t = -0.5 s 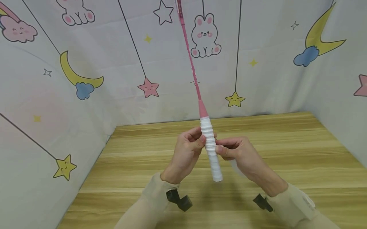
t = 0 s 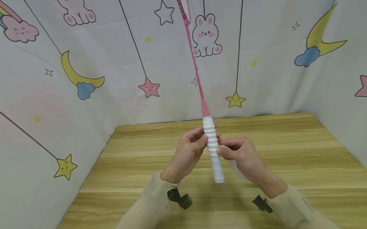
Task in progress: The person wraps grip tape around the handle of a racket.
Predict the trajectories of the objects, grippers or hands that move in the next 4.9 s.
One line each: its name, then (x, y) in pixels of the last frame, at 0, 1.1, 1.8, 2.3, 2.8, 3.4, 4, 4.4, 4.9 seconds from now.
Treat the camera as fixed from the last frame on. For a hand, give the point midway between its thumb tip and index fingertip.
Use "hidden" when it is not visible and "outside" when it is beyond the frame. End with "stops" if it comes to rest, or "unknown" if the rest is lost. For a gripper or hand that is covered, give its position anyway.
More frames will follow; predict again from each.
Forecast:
pink badminton racket: (202, 98) (204, 96) (204, 95) (208, 96) (212, 96) (210, 95) (208, 97) (206, 97) (204, 96)
white grip tape: (233, 164) (236, 165) (237, 164) (237, 166) (234, 167) (236, 168) (238, 169) stops
left hand: (209, 130) (210, 135) (209, 133) (211, 135) (214, 136) (213, 135) (212, 137) stops

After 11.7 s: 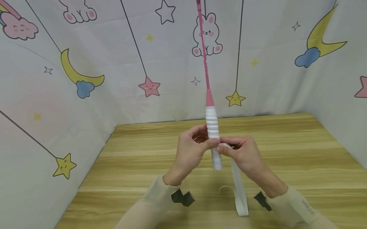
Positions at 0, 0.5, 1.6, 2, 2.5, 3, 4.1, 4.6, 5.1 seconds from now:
pink badminton racket: (208, 88) (205, 90) (202, 88) (204, 87) (212, 86) (209, 86) (201, 87) (204, 86) (209, 84)

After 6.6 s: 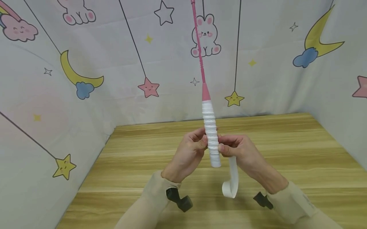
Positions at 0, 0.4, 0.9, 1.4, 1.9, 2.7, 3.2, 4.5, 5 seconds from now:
white grip tape: (234, 171) (232, 171) (233, 170) (236, 170) (234, 169) (230, 168) (227, 168) (231, 166) (231, 165)

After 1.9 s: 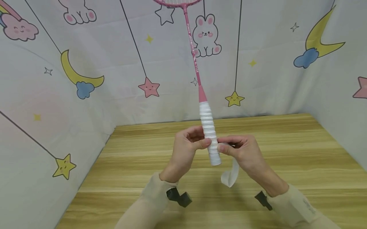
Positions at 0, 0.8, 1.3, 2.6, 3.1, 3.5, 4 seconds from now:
pink badminton racket: (200, 85) (200, 82) (201, 82) (204, 81) (202, 80) (204, 80) (209, 78)
white grip tape: (235, 170) (230, 168) (228, 168) (231, 166) (231, 165) stops

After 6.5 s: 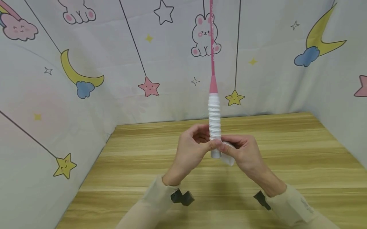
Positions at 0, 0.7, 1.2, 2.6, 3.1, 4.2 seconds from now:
pink badminton racket: (213, 75) (207, 75) (206, 75) (215, 74) (214, 75) (201, 74)
white grip tape: (228, 158) (229, 157) (228, 156) (228, 145) (228, 146) (224, 159)

